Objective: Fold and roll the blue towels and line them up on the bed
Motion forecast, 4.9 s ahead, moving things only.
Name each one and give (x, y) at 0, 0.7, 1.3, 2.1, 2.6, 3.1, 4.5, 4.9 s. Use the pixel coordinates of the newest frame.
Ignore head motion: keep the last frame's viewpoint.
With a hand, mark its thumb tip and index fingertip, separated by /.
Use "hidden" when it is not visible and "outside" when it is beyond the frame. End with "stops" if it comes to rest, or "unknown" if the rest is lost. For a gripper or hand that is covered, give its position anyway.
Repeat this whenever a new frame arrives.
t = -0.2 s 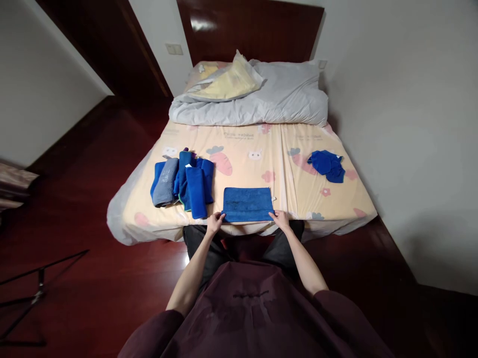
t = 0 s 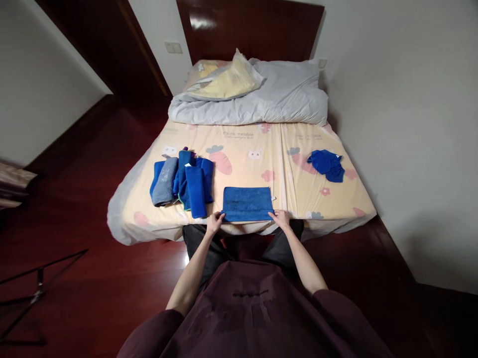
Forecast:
left hand: (224, 214)/(223, 216) (225, 214)/(224, 217) (225, 215)/(224, 214) (229, 220)/(232, 211) (228, 222)/(232, 210) (223, 219)/(232, 212) (225, 213)/(223, 212) (224, 212)/(223, 210)
right hand: (268, 212)/(273, 218) (268, 212)/(272, 215) (269, 212)/(273, 211) (270, 217)/(264, 212) (268, 219)/(264, 211) (272, 217)/(265, 212) (269, 210)/(269, 211) (269, 210)/(270, 212)

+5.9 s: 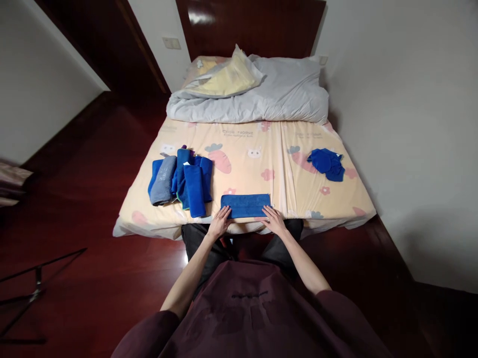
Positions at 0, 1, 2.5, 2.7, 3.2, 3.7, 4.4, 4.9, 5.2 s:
muted blue towel: (246, 206) (245, 209) (244, 212) (244, 211) (244, 210) (245, 209) (232, 190) (214, 182) (209, 182)
left hand: (230, 220)/(232, 209) (219, 221)/(229, 213) (220, 212)/(221, 209) (221, 212)/(221, 209) (236, 220)/(237, 216) (234, 206)/(235, 209) (228, 179)/(227, 176) (216, 175)/(215, 170) (212, 178)/(208, 173)
right hand: (263, 219)/(261, 209) (269, 216)/(263, 211) (266, 209)/(266, 205) (266, 208)/(266, 205) (255, 211)/(253, 202) (251, 213)/(251, 203) (235, 201)/(237, 192) (213, 189)/(216, 180) (209, 190)/(211, 180)

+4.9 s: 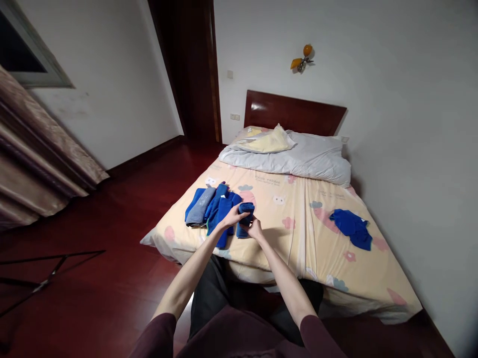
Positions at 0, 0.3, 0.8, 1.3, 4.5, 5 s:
long royal blue towel: (350, 227) (350, 227) (350, 227) (350, 227) (289, 259) (250, 252)
left hand: (250, 213)/(249, 208) (245, 215)/(242, 209) (243, 217)/(241, 212) (241, 223)/(231, 202) unknown
right hand: (241, 225)/(245, 216) (236, 224)/(240, 215) (236, 225)/(240, 216) (239, 227)/(252, 210) (282, 280)/(283, 279) (280, 305)/(283, 294)

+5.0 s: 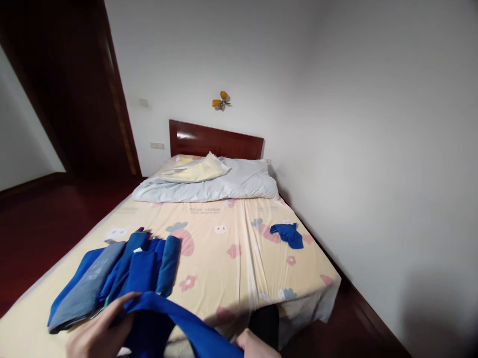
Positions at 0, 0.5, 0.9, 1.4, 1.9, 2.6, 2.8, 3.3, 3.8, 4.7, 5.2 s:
long royal blue towel: (176, 320) (161, 351) (187, 310) (235, 290) (245, 280) (241, 256) (241, 271) (240, 274) (238, 268) stops
right hand: outside/(231, 351) outside (292, 274)/(291, 274) (320, 270)/(320, 269) unknown

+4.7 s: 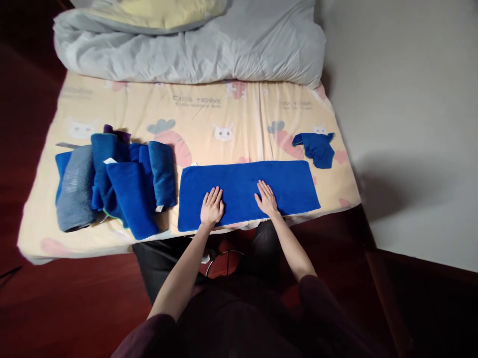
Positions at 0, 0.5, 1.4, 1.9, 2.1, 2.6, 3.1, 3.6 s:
left hand: (222, 202)/(223, 189) (224, 201)/(224, 188) (207, 179)/(200, 169) (198, 177)/(189, 167) (198, 177)/(189, 167) (199, 176)/(190, 166) (199, 175)/(189, 166) (197, 223)/(191, 208)
right hand: (256, 194)/(257, 183) (303, 188)/(306, 179) (301, 189)/(305, 178) (271, 179)/(273, 169) (233, 181)/(230, 169) (296, 169)/(298, 162) (297, 168)/(302, 161) (317, 201)/(320, 194)

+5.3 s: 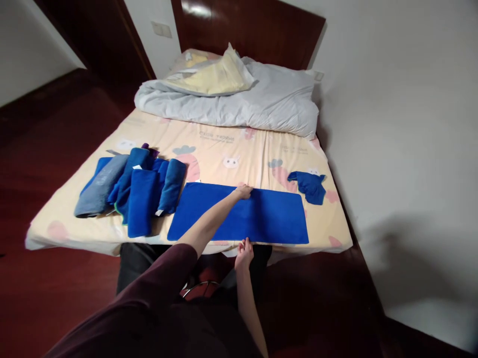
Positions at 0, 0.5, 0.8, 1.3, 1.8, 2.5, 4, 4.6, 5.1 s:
long royal blue towel: (242, 214) (242, 213) (243, 213) (239, 214) (235, 222) (239, 183) (213, 192) (218, 209) (214, 220)
left hand: (249, 195)/(252, 192) (256, 190)/(255, 189) (255, 186)/(255, 184) (254, 179)/(255, 177) (244, 165)/(246, 165) (182, 121)/(187, 118) (177, 205)/(183, 202) (186, 230)/(188, 223) (178, 247)/(176, 241)
right hand: (249, 237)/(245, 238) (236, 241)/(239, 235) (238, 240)/(239, 236) (248, 247)/(238, 244) (275, 233)/(278, 230) (307, 178)/(314, 170) (251, 214)/(255, 212) (244, 236)/(251, 236) (242, 249)/(252, 251)

